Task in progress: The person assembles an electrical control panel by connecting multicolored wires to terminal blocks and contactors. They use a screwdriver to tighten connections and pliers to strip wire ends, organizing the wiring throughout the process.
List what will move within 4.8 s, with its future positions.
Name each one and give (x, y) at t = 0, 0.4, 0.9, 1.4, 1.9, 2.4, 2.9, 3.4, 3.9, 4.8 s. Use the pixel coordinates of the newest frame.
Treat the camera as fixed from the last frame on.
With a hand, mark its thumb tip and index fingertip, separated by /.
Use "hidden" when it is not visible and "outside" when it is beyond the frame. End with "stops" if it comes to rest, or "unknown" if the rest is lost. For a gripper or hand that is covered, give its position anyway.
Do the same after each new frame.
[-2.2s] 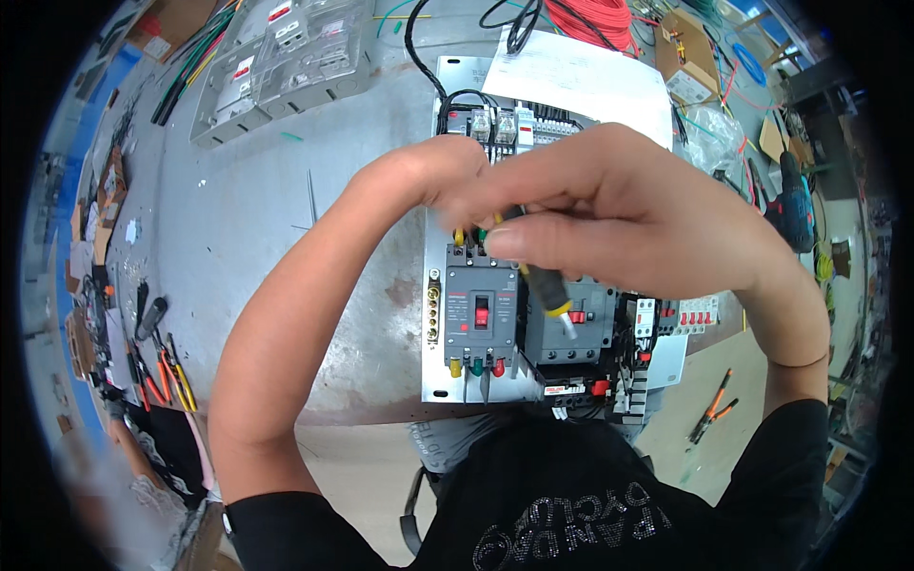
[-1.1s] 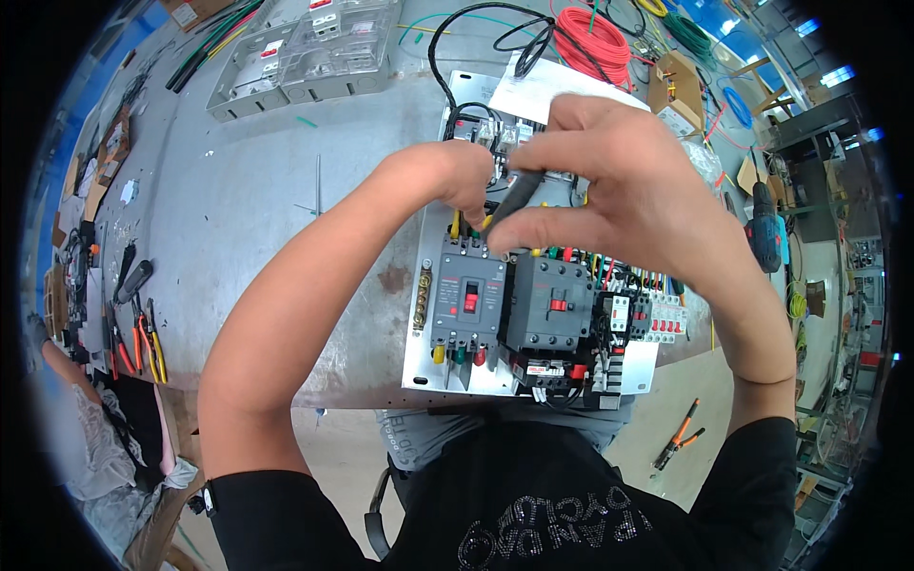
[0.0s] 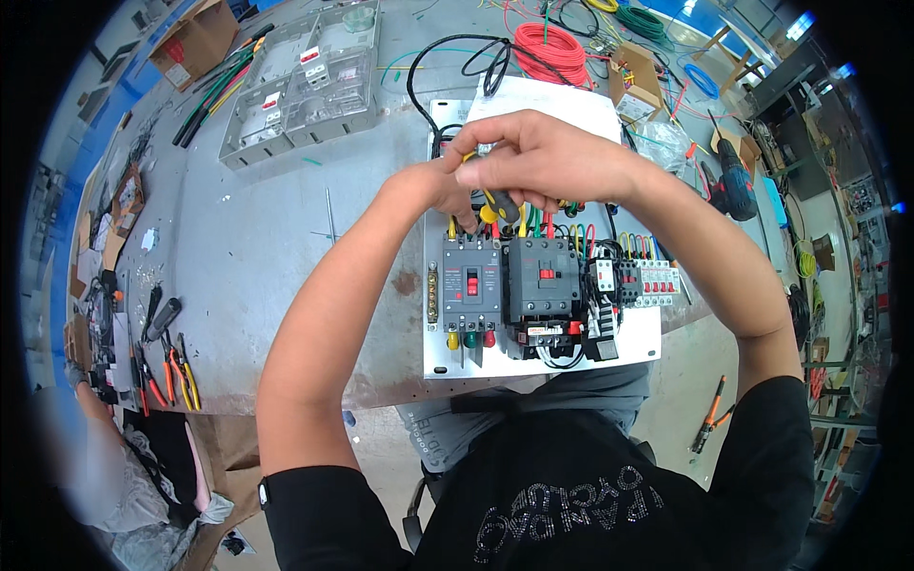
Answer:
black and yellow T-handle hex wrench: (493, 204) (485, 194) (489, 200) (461, 169) (490, 203) (490, 200) (493, 208) (495, 208) (490, 194) (492, 203)
left hand: (473, 227)/(500, 195) (468, 230)/(489, 197) (468, 213)/(476, 204) (472, 210)/(481, 198) (473, 211)/(479, 197) stops
right hand: (476, 203)/(444, 162) (481, 185)/(505, 155) (465, 154)/(474, 181) (456, 196)/(486, 178) (509, 190)/(471, 179) (467, 186)/(509, 191) (489, 194)/(477, 185) (468, 208)/(536, 199) (522, 173)/(465, 171) (521, 194)/(479, 180)

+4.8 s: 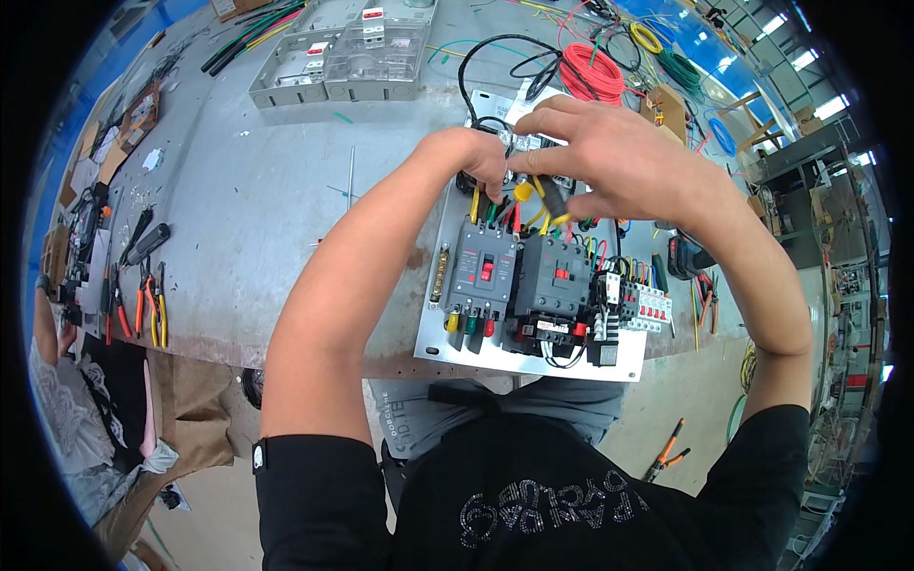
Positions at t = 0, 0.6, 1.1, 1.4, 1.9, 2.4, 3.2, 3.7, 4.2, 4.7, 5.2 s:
black and yellow T-handle hex wrench: (531, 191) (521, 196) (517, 185) (515, 175) (515, 191) (522, 194) (525, 201) (527, 206) (516, 204) (517, 185) (531, 201)
left hand: (492, 205)/(490, 186) (495, 205)/(503, 186) (488, 199)/(496, 174) (491, 199)/(490, 181) (481, 206)/(483, 190) (505, 223)/(503, 215) (503, 226)/(495, 197) (497, 228)/(493, 192) (507, 232)/(507, 198) (512, 240)/(504, 188) (510, 243)/(507, 206)
right hand: (559, 190)/(525, 167) (509, 200)/(488, 150) (538, 225)/(484, 143) (517, 213)/(516, 153) (502, 179)/(515, 167) (515, 170)/(502, 163) (535, 241)/(512, 204) (518, 255)/(511, 192) (514, 238)/(501, 202) (511, 210)/(481, 196) (496, 149)/(478, 140)

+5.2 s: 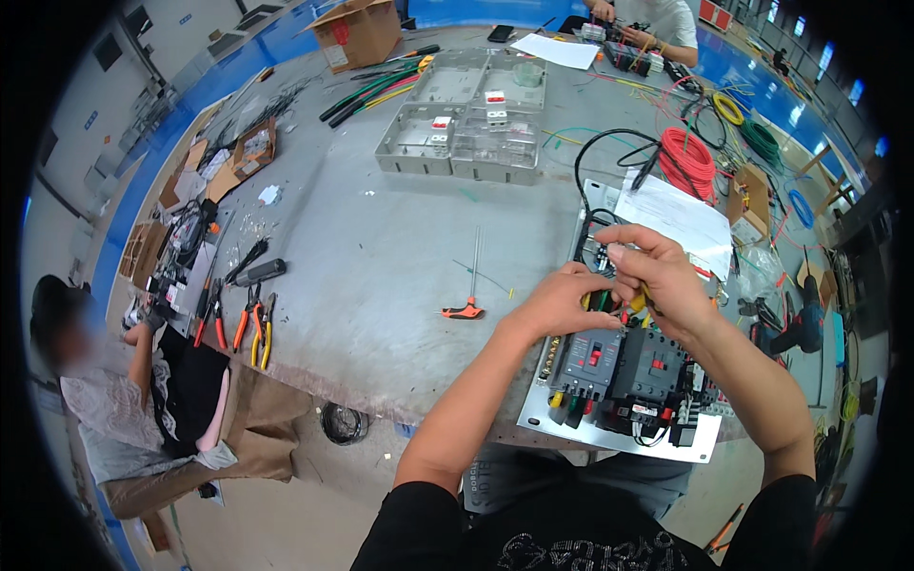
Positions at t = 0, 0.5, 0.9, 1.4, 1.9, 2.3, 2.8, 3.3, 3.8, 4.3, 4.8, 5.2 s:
black and yellow T-handle hex wrench: (637, 300) (637, 303) hidden hidden hidden hidden (646, 298) (644, 298) (638, 311) (639, 314) (635, 319) (639, 283)
left hand: (612, 331)/(612, 297) (612, 326)/(611, 289) (606, 325)/(608, 290) (605, 326)/(606, 299) (608, 323)/(607, 289) (589, 303)/(586, 273) (591, 295)/(581, 301) (591, 283)/(590, 270) (600, 290)/(613, 271) (603, 323)/(609, 289) (605, 329)/(607, 297) (594, 289)/(603, 276)
right hand: (612, 253)/(596, 242) (627, 346)/(595, 283) (631, 319)/(632, 292) (606, 290)/(619, 287) (602, 270)/(617, 270) (636, 221)/(637, 206) (607, 291)/(617, 288) (605, 303)/(624, 298) (609, 309)/(622, 306) (612, 310)/(623, 306) (613, 311)/(617, 304) (609, 282)/(624, 276)

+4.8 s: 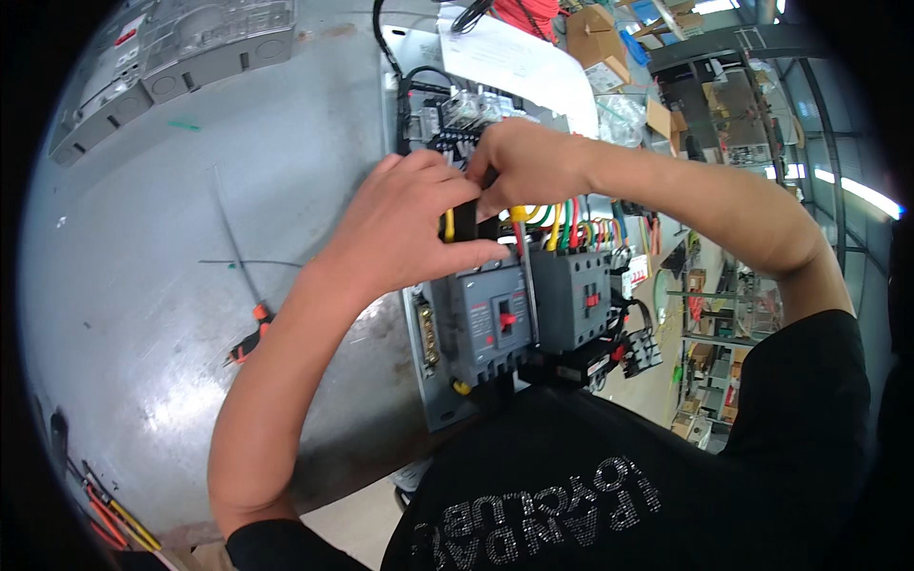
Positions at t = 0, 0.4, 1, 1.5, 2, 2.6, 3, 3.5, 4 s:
black and yellow T-handle hex wrench: (518, 218) (518, 167) (656, 166) (686, 207) (694, 250) (728, 250) (650, 254) hidden hidden
left hand: (487, 252)/(469, 199) (456, 199)/(455, 169) (447, 183)/(440, 177) (434, 188)/(425, 170) (406, 309)/(370, 262) (481, 300)/(460, 255) (509, 249)/(516, 231) (517, 288)/(525, 261) (508, 277)/(511, 260)
right hand: (483, 215)/(478, 198) (478, 182)/(485, 157) (660, 169)/(636, 126) (699, 198)/(684, 165) (708, 240)/(699, 217) (730, 253)/(731, 226) (648, 269)/(640, 250) (602, 304)/(588, 281) (603, 333)/(581, 264)

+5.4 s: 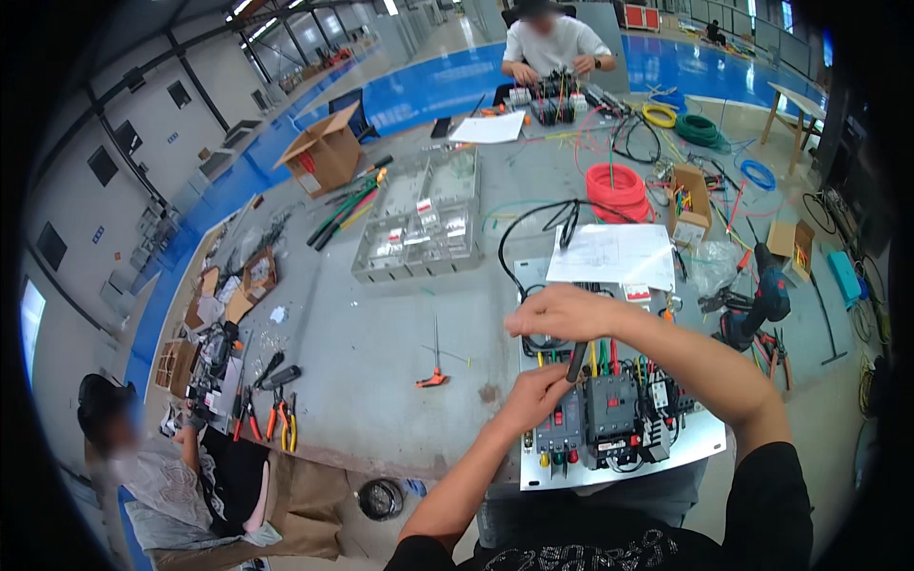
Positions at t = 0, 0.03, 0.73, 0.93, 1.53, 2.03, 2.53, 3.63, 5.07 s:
black and yellow T-handle hex wrench: (577, 360) (575, 360) (569, 359) (573, 360) (582, 372) (568, 388) (575, 368) (580, 347) (569, 345)
left hand: (572, 377)/(576, 373) (573, 378)/(577, 372) (563, 376)/(562, 370) (568, 377)/(569, 368) (565, 383)/(563, 374) (569, 377)/(566, 364) (573, 379)/(570, 372) (578, 378)/(567, 360) (579, 414)/(576, 364)
right hand: (509, 322)/(522, 329) (502, 327)/(517, 332) (571, 418)/(584, 400) (551, 360)/(596, 352) (581, 404)/(589, 373) (550, 415)/(556, 382) (567, 354)/(570, 344) (574, 371)/(577, 359) (566, 369)/(579, 362)

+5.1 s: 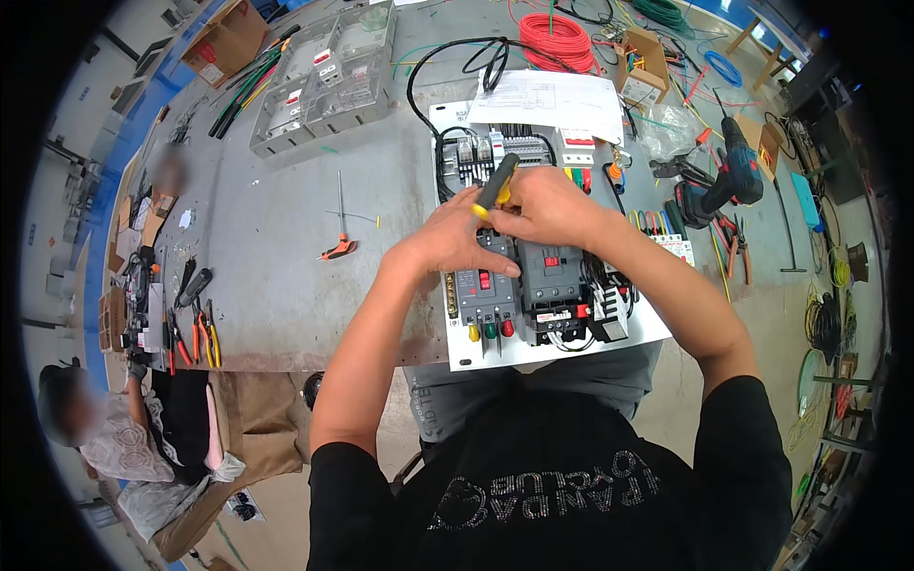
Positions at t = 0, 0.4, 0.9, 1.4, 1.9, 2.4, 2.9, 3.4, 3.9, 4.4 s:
black and yellow T-handle hex wrench: (498, 190) (502, 190) (484, 183) (490, 205) (488, 196) (486, 198) (481, 190) (499, 180) (488, 204) (486, 204)
left hand: (514, 275)/(508, 216) (507, 272)/(505, 224) (509, 262)/(509, 228) (501, 245)/(506, 222) (500, 243)/(504, 227) (495, 241)/(499, 222) (498, 244)/(502, 224) (489, 236)/(498, 233) (489, 235)/(494, 225) (490, 236)/(506, 217)
right hand: (495, 218)/(512, 211) (501, 226)/(506, 213) (484, 219)/(503, 212) (489, 230)/(501, 220) (477, 230)/(502, 217) (490, 231)/(496, 220) (479, 226)/(498, 216) (496, 219)/(509, 207) (477, 230)/(499, 215) (496, 228)/(496, 212)

